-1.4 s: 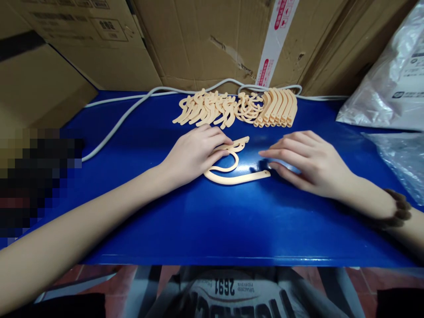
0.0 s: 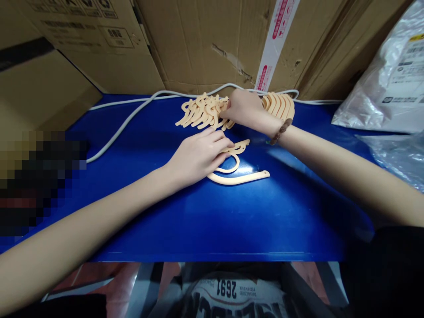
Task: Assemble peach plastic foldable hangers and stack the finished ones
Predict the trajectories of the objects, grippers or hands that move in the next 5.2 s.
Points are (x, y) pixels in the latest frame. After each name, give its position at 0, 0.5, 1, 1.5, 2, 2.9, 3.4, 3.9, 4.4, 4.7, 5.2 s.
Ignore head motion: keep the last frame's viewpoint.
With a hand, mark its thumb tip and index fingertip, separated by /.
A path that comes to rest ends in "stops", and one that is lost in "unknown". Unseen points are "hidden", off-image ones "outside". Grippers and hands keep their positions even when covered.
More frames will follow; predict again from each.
peach plastic foldable hanger: (231, 166) (231, 166) (228, 163) (229, 161) (229, 160) (236, 158) (238, 160) (240, 157) stops
peach curved hanger arm piece: (225, 108) (261, 90) (290, 137) (275, 148) (274, 145) (267, 161) (272, 158) (278, 154) stops
left hand: (230, 153)/(231, 149) (229, 151)/(232, 148) (226, 149)/(229, 146) (249, 180)/(251, 162) (245, 178)/(238, 171) (247, 170)/(241, 168) (249, 171)/(249, 167) (245, 171)/(248, 165) (245, 169)/(249, 163) (245, 167)/(248, 161) (245, 168)/(247, 160)
right hand: (220, 114)/(229, 113) (257, 91)/(259, 90) (281, 139)/(282, 138) (268, 152)/(266, 149) (269, 148)/(266, 141) (257, 168)/(253, 162) (259, 163)/(251, 161) (262, 159)/(263, 161) (265, 155)/(268, 164) (265, 153)/(272, 162) (263, 154)/(262, 154)

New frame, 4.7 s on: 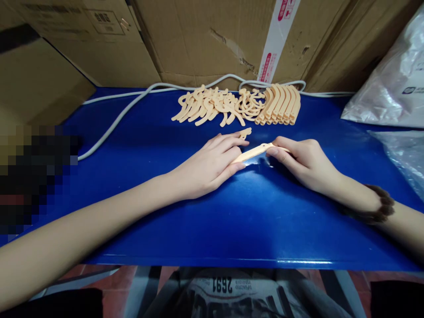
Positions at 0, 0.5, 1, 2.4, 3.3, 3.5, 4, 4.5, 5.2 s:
peach curved hanger arm piece: (281, 148) (279, 149) (278, 152) hidden (279, 155) (280, 154) (278, 155) (276, 158) hidden
left hand: (245, 165)/(249, 159) (245, 167)/(248, 158) (245, 167)/(246, 164) (245, 170)/(241, 173) (244, 168)/(240, 170) (244, 167)/(241, 168) (244, 170)/(240, 169) (243, 171)/(242, 168) (243, 171)/(239, 171)
right hand: (267, 150)/(275, 160) (265, 152)/(264, 151) (265, 156)/(269, 160) (268, 162)/(274, 158) (270, 158)/(270, 158) (268, 158)/(269, 164) (263, 160)/(270, 165) (263, 161)/(271, 169) (266, 164)/(274, 164)

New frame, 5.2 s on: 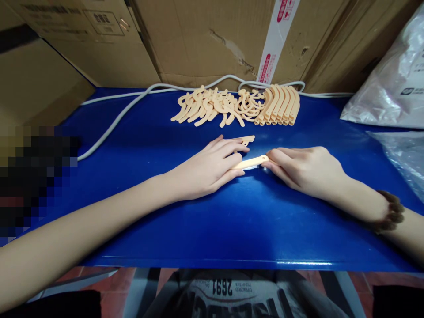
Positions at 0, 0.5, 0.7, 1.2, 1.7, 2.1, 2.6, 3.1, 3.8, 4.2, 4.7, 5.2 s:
peach plastic foldable hanger: (240, 158) (240, 157) (241, 156) (241, 157) (241, 158) (241, 158) (241, 159) (242, 160) (237, 168) stops
peach curved hanger arm piece: hidden hidden hidden (276, 157) hidden hidden hidden (279, 170) (279, 168) (279, 167) (278, 170) (274, 166)
left hand: (243, 172)/(239, 172) (244, 169)/(241, 170) (243, 169)/(241, 169) (244, 170)/(242, 171) (244, 170)/(241, 170) (245, 171)/(241, 171) (244, 173)/(243, 170) (244, 176)/(239, 176) (237, 162)/(246, 151) (237, 165)/(245, 154) (238, 166)/(245, 158) (238, 167)/(243, 159)
right hand: (266, 165)/(274, 164) (265, 161)/(271, 169) (265, 160)/(273, 170) (265, 162)/(270, 167) (265, 164)/(270, 164) (264, 163)/(273, 163) (266, 165)/(275, 162) (265, 171)/(273, 169) (260, 195)/(266, 184) (259, 186)/(263, 172) (257, 186)/(264, 158) (259, 187)/(260, 165)

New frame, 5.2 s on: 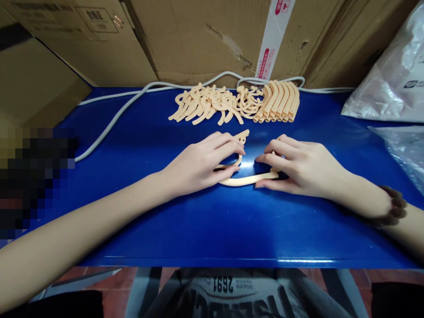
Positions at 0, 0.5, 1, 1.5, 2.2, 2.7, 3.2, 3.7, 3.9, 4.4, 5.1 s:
peach curved hanger arm piece: (274, 163) (261, 154) (253, 163) (249, 164) (252, 167) (237, 177) (241, 179) hidden hidden hidden hidden
left hand: (237, 165)/(243, 157) (236, 161)/(240, 155) (236, 157)/(238, 150) (235, 158)/(238, 151) (232, 154)/(233, 149) (233, 155)/(234, 151) (237, 159)/(238, 154) (228, 154)/(241, 153) (227, 155)/(241, 153) (233, 158)/(243, 155) (243, 176)/(245, 162)
right hand: (258, 185)/(260, 163) (258, 191)/(255, 183) (258, 195)/(251, 190) (258, 194)/(244, 179) (253, 199)/(246, 163) (257, 194)/(243, 183) (259, 186)/(245, 177) (260, 181)/(245, 176) (260, 180)/(247, 173) (259, 179)/(247, 174) (260, 170)/(253, 167)

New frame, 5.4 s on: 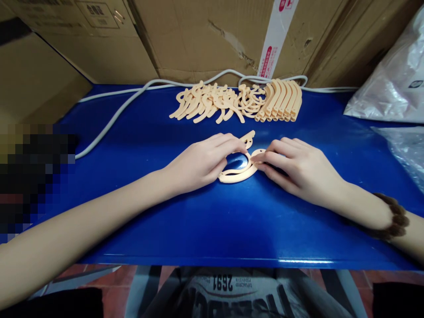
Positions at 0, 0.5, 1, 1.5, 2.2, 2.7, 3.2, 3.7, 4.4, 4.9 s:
peach plastic foldable hanger: (238, 162) (246, 163) (251, 165) (239, 160) (204, 133) (204, 128) (206, 128) (200, 126) stops
left hand: (228, 156)/(248, 156) (227, 156)/(248, 155) (240, 176)/(254, 150) (241, 178)/(236, 145) (206, 146)/(203, 120) (207, 141)/(210, 117) (216, 147)/(231, 127) (242, 179)/(252, 154) stops
right hand: (261, 167)/(257, 162) (259, 167)/(256, 150) (260, 183)/(246, 155) (258, 180)/(246, 156) (258, 179)/(250, 158) (260, 179)/(250, 158) (261, 179)/(250, 158) (259, 179)/(252, 158) (257, 155)/(249, 135) (255, 150)/(247, 137)

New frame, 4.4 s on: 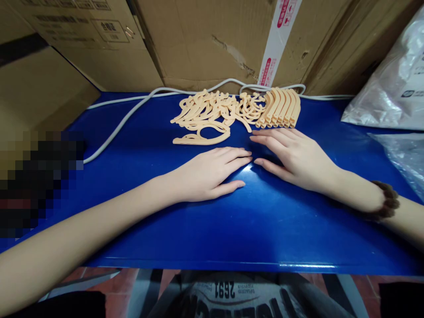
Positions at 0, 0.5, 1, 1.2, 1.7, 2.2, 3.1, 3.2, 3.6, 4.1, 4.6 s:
peach curved hanger arm piece: hidden hidden (259, 173) (256, 171) (252, 177) (251, 177) (252, 177) (248, 177) (231, 180) (228, 193) (231, 184)
peach plastic hanger hook: hidden hidden hidden hidden hidden (250, 102) (277, 76) (289, 109) (280, 145) (276, 166) (271, 159)
left hand: (245, 184)/(253, 162) (245, 184)/(252, 160) (240, 177)/(252, 164) (240, 177)/(251, 166) (242, 175)/(249, 167) (242, 175)/(249, 167) (242, 175)/(249, 167) (242, 173)/(247, 167) (248, 173)/(242, 165) (255, 181)/(260, 178) (245, 177)/(255, 178)
right hand: (258, 162)/(250, 142) (256, 156)/(248, 143) (273, 232)/(255, 217) (259, 204)/(252, 193) (246, 115)/(255, 112) (251, 103)/(251, 108) (276, 96)/(288, 99) (277, 120)/(291, 120) (276, 132)/(271, 130) (268, 149)/(258, 147) (268, 142)/(267, 114)

